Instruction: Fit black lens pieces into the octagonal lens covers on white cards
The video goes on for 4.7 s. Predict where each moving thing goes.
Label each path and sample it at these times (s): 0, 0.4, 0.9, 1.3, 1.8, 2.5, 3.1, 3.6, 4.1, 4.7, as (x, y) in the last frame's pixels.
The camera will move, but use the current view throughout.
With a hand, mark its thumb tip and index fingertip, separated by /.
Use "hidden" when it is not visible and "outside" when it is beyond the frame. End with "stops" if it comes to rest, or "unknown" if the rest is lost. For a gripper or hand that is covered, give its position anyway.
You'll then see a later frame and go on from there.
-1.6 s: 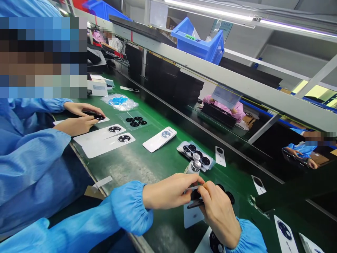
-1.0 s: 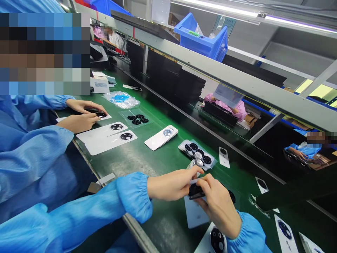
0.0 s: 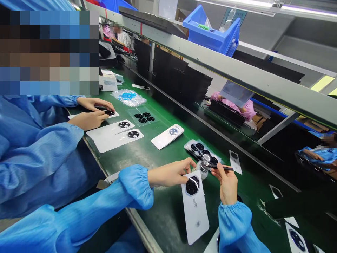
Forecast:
white phone back cover: (195, 207) (200, 214) (200, 218) (200, 216) (196, 223) (190, 232) (187, 236) (186, 236) (189, 234) (188, 237)
black tweezers: (219, 167) (218, 185) (215, 191) (214, 191) (213, 192) (205, 193) (203, 195) stops
black round lens piece: (192, 185) (197, 190) (197, 192) (197, 192) (198, 198) (198, 207) (197, 210) stops
left hand: (189, 182)/(197, 170) (194, 187)/(201, 176) (194, 188)/(202, 179) (195, 188)/(201, 178) (195, 194)/(204, 181) (199, 200)/(206, 188) (198, 201)/(207, 189) (197, 201)/(209, 188) (198, 200)/(211, 185) (200, 200)/(214, 187)
right hand: (218, 162)/(221, 166) (218, 181)/(218, 184) (208, 191)/(212, 193) (206, 192)/(209, 193) (203, 197)/(201, 191) (203, 198)/(198, 196) (202, 201)/(196, 196) (201, 199)/(200, 200) (200, 206)/(197, 198) (202, 201)/(198, 200)

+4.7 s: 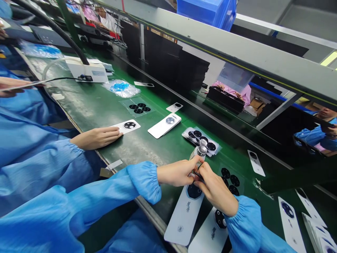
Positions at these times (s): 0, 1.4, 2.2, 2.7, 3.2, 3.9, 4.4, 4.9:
white phone back cover: (186, 210) (187, 194) (188, 200) (186, 201) (183, 204) (180, 206) (179, 203) (176, 202)
black tweezers: (198, 176) (213, 159) (206, 170) (206, 171) (205, 174) (198, 176) hidden hidden
black round lens piece: (194, 189) (191, 172) (191, 177) (190, 177) (190, 180) (191, 183) stops
left hand: (196, 180)/(210, 168) (188, 167)/(197, 153) (187, 170)/(196, 156) (187, 171)/(196, 158) (188, 173)/(197, 161) (189, 178)/(200, 164) (193, 176)/(200, 164) (194, 177)/(203, 164)
right hand: (199, 181)/(195, 180) (215, 153)/(213, 155) (202, 171)/(202, 169) (202, 173)/(204, 171) (196, 176)/(193, 173) (190, 186)/(195, 179) (191, 186)/(194, 179) (192, 184)/(192, 176)

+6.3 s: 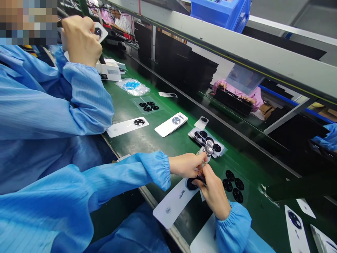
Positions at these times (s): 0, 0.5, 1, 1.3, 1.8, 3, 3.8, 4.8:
white phone back cover: (177, 198) (178, 198) (178, 198) (176, 199) (176, 200) (177, 200) (180, 198) (198, 181)
black tweezers: (202, 179) (203, 178) (202, 177) (202, 178) (199, 177) (197, 180) (206, 171) (222, 152)
black round lens piece: (193, 183) (193, 183) (194, 183) (193, 184) (190, 183) (192, 184) (191, 180) (192, 167)
left hand: (195, 175)/(209, 164) (196, 174)/(209, 166) (196, 175)/(209, 166) (196, 177)/(203, 170) (195, 177)/(193, 176) (193, 181)/(196, 175) (190, 170)/(194, 173) (188, 157)/(190, 161)
right hand: (199, 179)/(199, 179) (199, 178)/(200, 180) (200, 178)/(200, 180) (198, 177)/(199, 178) (196, 179)/(196, 179) (202, 183)/(196, 178) (201, 170)/(199, 172) (219, 147)/(219, 151)

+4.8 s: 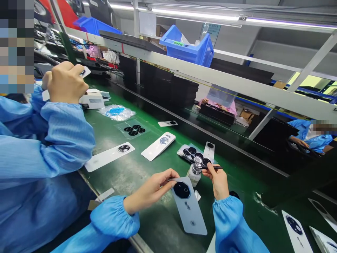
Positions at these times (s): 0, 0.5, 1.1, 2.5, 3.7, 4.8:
white phone back cover: (189, 205) (189, 211) (190, 216) (189, 213) (188, 212) (188, 208)
black tweezers: (211, 167) (216, 176) (212, 188) (194, 192) hidden hidden
left hand: (177, 180)/(179, 184) (181, 183)/(182, 187) (184, 185)/(184, 188) (182, 188)/(185, 192) (179, 188)/(184, 190) (178, 187)/(183, 188)
right hand: (207, 163)/(208, 166) (216, 170)/(215, 174) (208, 185)/(208, 190) (193, 196)/(189, 190) (192, 198)/(186, 192) (190, 195)/(188, 189)

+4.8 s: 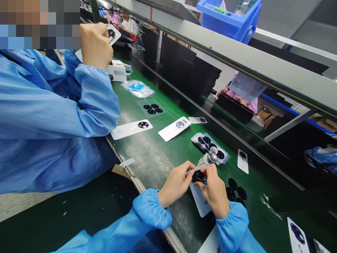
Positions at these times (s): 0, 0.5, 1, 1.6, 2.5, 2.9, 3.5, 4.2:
white phone back cover: (201, 192) (200, 191) (201, 191) (201, 190) (200, 186) (200, 185) (196, 190) (198, 187)
black tweezers: hidden hidden hidden hidden (201, 180) (205, 178) (211, 198) (190, 209)
black round lens piece: (199, 176) (198, 175) (199, 175) (198, 175) (196, 172) (194, 172) (187, 185) (187, 187)
left hand: (193, 171)/(197, 173) (192, 170)/(196, 171) (193, 169)/(196, 171) (193, 169)/(196, 170) (191, 167)/(193, 168) (190, 165)/(191, 167) (187, 164)/(185, 163) (189, 165)/(186, 164)
right hand: (202, 181)/(202, 176) (202, 179)/(200, 175) (202, 180)/(200, 175) (201, 180)/(200, 174) (201, 179)/(199, 173) (202, 174)/(201, 177) (204, 185)/(201, 186) (191, 200)/(189, 201)

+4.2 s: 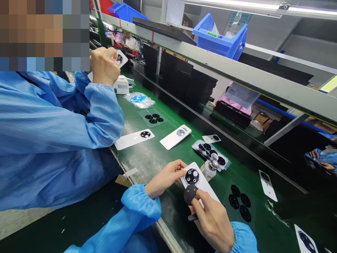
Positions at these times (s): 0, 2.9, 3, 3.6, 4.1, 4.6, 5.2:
white phone back cover: (201, 193) (185, 215) stops
black tweezers: (194, 216) hidden outside outside outside outside (287, 247)
black round lens piece: (191, 195) outside outside outside (209, 232) (205, 222) (200, 215)
left hand: (191, 172)/(189, 171) outside outside outside/(217, 246) (210, 249)/(208, 221) (205, 234)/(204, 213) (202, 226)/(199, 207)
right hand: (195, 207)/(192, 209) outside outside outside outside/(296, 248) outside (283, 250)/(284, 248)

